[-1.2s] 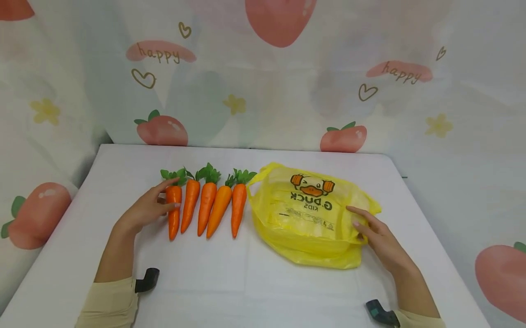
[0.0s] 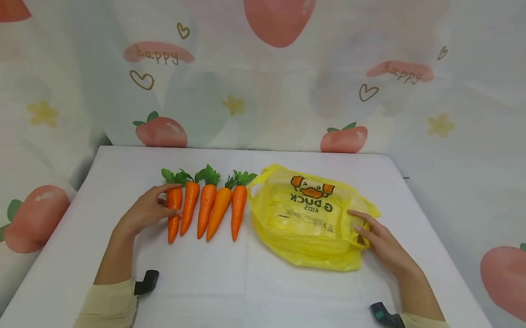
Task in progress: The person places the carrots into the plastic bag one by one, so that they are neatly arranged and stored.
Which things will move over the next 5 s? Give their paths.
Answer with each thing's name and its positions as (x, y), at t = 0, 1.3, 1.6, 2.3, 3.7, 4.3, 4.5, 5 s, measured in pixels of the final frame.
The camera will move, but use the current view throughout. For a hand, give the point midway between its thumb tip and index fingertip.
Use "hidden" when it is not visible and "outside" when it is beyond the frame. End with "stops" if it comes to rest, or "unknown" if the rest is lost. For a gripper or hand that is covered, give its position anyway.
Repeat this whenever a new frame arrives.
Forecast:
orange carrot with broad green leaves: (173, 212) (182, 198) (191, 196) (218, 189) (276, 199) (293, 210) (294, 213) (297, 211)
left hand: (191, 198) (197, 183) (207, 179) (235, 172) (295, 182) (313, 196) (314, 200) (318, 200)

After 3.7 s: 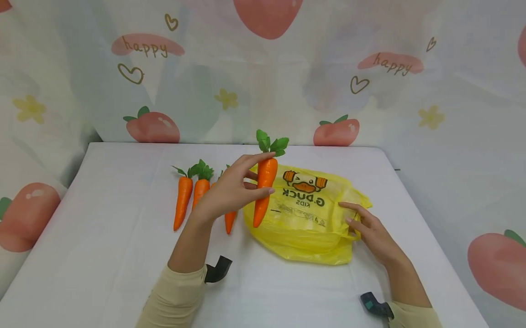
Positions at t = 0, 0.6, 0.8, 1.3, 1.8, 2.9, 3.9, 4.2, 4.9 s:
orange carrot with broad green leaves: (265, 188) (282, 200) (283, 204) (287, 203) (302, 204) (314, 210) (320, 214) stops
left hand: (284, 173) (302, 187) (303, 191) (308, 193) (322, 195) (331, 203) (335, 206) (335, 206) (327, 197)

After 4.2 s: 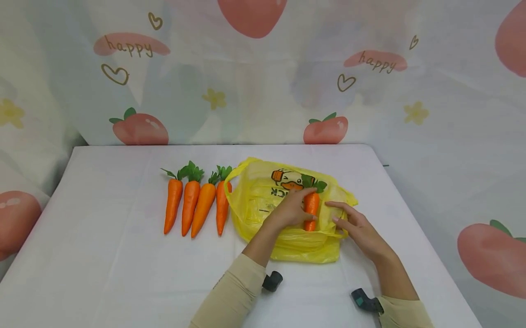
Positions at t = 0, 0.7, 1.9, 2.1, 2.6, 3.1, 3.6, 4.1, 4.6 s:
left hand: (326, 203) (317, 194) (285, 190) (275, 193) (235, 200) (204, 191) (181, 187) (184, 189) (190, 192)

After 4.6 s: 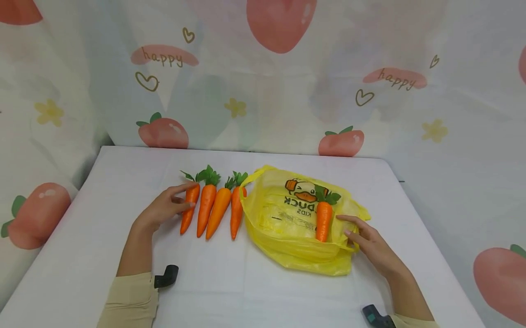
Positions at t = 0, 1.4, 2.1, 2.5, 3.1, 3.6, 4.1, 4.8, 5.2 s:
orange carrot with thin sparse leaves: (190, 205) (182, 198) (211, 180) (234, 179) (266, 191) (285, 199) (295, 211) (304, 213) (307, 212)
left hand: (207, 194) (199, 188) (226, 175) (248, 174) (281, 185) (303, 196) (314, 207) (323, 206) (324, 206)

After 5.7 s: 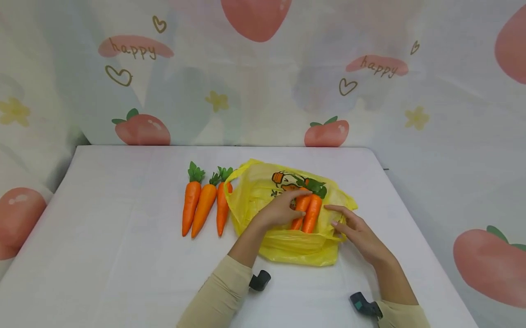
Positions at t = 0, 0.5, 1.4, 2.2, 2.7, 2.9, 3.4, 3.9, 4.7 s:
left hand: (318, 203) (320, 206) (316, 205) (318, 207) (318, 206) (315, 203) (311, 197) (298, 190) (264, 193)

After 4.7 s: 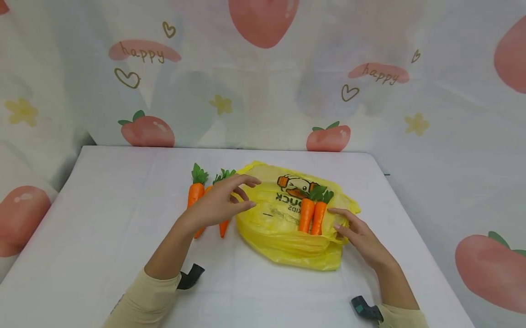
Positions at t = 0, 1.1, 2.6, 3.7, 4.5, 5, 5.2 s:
orange carrot with bushy green leaves: (195, 200) (195, 200) (195, 200) (190, 207) (180, 199) (191, 187) (195, 183)
left hand: (267, 195) (211, 186) (206, 191) (205, 192) (197, 183) (206, 170) (210, 166)

